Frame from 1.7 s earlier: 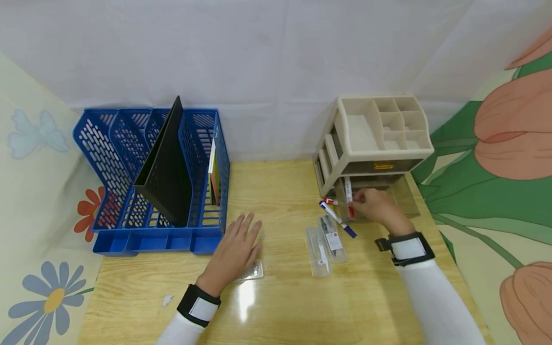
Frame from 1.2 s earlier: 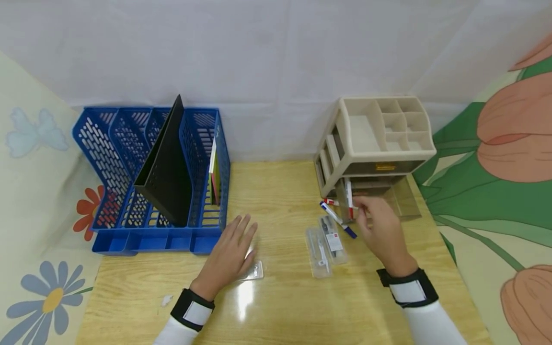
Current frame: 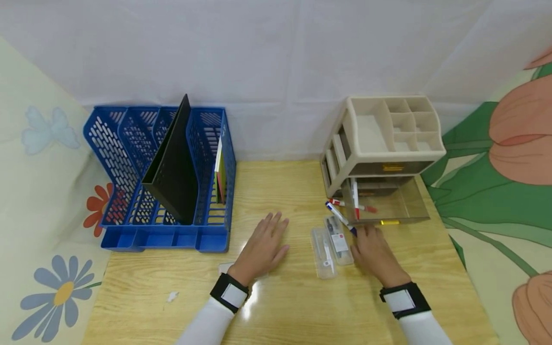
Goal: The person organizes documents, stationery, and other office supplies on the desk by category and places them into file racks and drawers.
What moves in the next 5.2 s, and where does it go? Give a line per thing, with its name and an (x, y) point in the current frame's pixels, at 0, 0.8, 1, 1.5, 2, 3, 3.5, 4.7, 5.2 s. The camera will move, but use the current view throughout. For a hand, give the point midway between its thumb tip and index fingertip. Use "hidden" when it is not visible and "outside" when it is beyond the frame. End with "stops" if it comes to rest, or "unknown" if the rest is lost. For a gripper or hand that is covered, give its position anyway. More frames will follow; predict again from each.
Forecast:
blue-capped white marker: (342, 219) (341, 219) (344, 223) (344, 233) (348, 227) (382, 199) (375, 194) (364, 199) (364, 199)
left hand: (299, 233) (313, 235) (312, 234) (317, 235) (318, 236) (300, 240) (287, 243) (276, 245) (277, 241)
right hand: (368, 233) (361, 231) (364, 232) (365, 244) (367, 241) (404, 208) (393, 201) (382, 198) (366, 224)

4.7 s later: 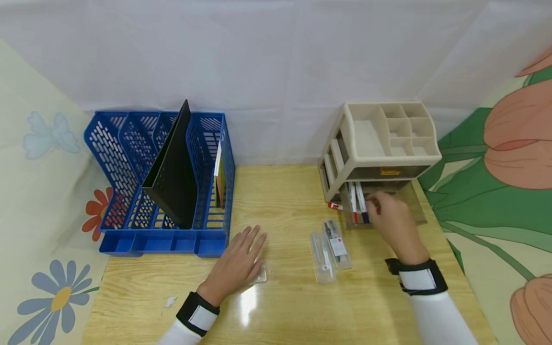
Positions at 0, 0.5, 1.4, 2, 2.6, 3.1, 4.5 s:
red-capped white marker: (341, 208) (341, 208) (341, 208) (341, 208) (342, 212) (343, 215) (350, 231)
left hand: (275, 248) (276, 244) (311, 238) (319, 242) (329, 242) (328, 243) (299, 241)
right hand: (380, 202) (364, 227) (367, 242) (365, 225) (368, 223) (366, 226) (365, 240)

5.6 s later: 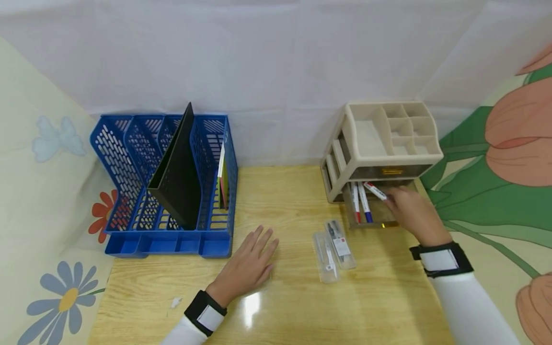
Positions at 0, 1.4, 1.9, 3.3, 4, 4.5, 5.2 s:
translucent drawer with yellow handle: (387, 204) (387, 204) (387, 204) (385, 198) (379, 189) stops
left hand: (286, 254) (292, 251) (311, 238) (329, 240) (311, 244) (297, 246) (287, 250)
right hand: (398, 200) (399, 195) (420, 215) (406, 214) (398, 189) (396, 185) (384, 194)

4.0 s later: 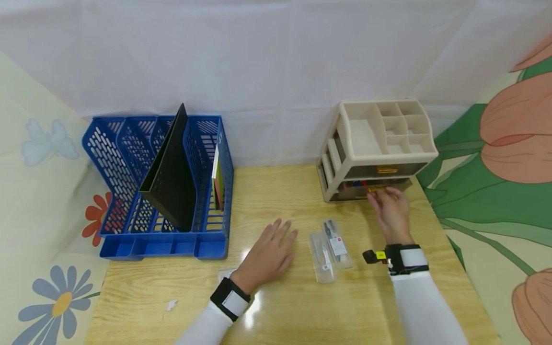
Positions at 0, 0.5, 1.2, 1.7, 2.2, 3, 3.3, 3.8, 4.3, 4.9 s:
translucent drawer with yellow handle: (358, 197) (358, 197) (362, 195) (365, 201) (367, 208) (369, 214) stops
clear plastic case with white compass: (227, 275) (227, 275) (227, 275) (227, 275) (227, 275) (227, 275) (249, 276) (257, 255) (273, 239) (289, 243)
left hand: (306, 244) (293, 246) (282, 250) (280, 252) (279, 257) (269, 274) (258, 276) (267, 257) (284, 240) (298, 241)
right hand: (393, 188) (392, 184) (380, 193) (375, 212) (390, 221) (397, 233) (398, 237) (369, 235) (310, 240) (307, 243)

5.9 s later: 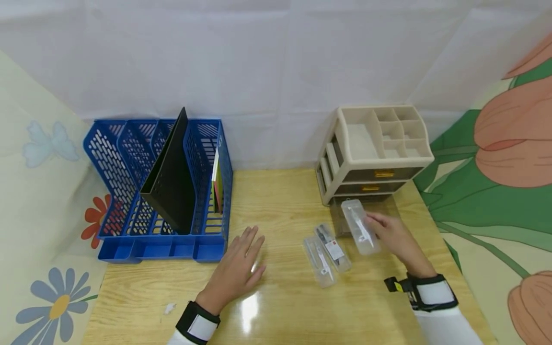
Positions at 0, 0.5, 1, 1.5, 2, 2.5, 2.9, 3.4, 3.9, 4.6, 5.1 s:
clear plastic case with white compass: (360, 227) (365, 220) (357, 214) (346, 216) stops
clear plastic case with white compass: (319, 262) (319, 262) (319, 262) (319, 262) (319, 262) (319, 262) (319, 262) (312, 257) (309, 254) (291, 247) (290, 243)
left hand: (274, 253) (267, 256) (271, 261) (272, 260) (275, 256) (282, 248) (287, 245) (292, 243) (295, 236) (294, 221) (290, 221)
right hand: (377, 214) (376, 211) (372, 206) (361, 206) (360, 208) (353, 222) (332, 247) (325, 261) (322, 251) (310, 245) (305, 248)

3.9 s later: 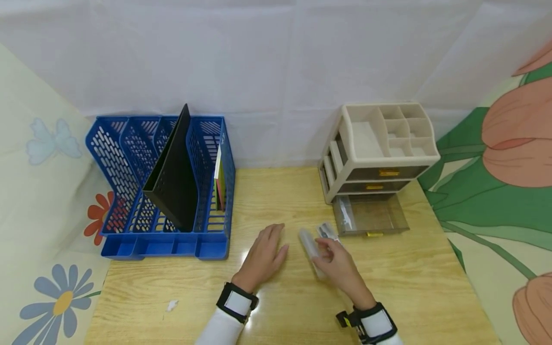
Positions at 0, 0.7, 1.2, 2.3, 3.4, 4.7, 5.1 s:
clear plastic case with white compass: (312, 253) (293, 247) (293, 242) (357, 221) (361, 212) stops
left hand: (297, 235) (297, 220) (293, 220) (273, 228) (270, 250) (279, 237) (287, 234)
right hand: (325, 250) (312, 244) (308, 247) (375, 233) (377, 212) (362, 247) (347, 250)

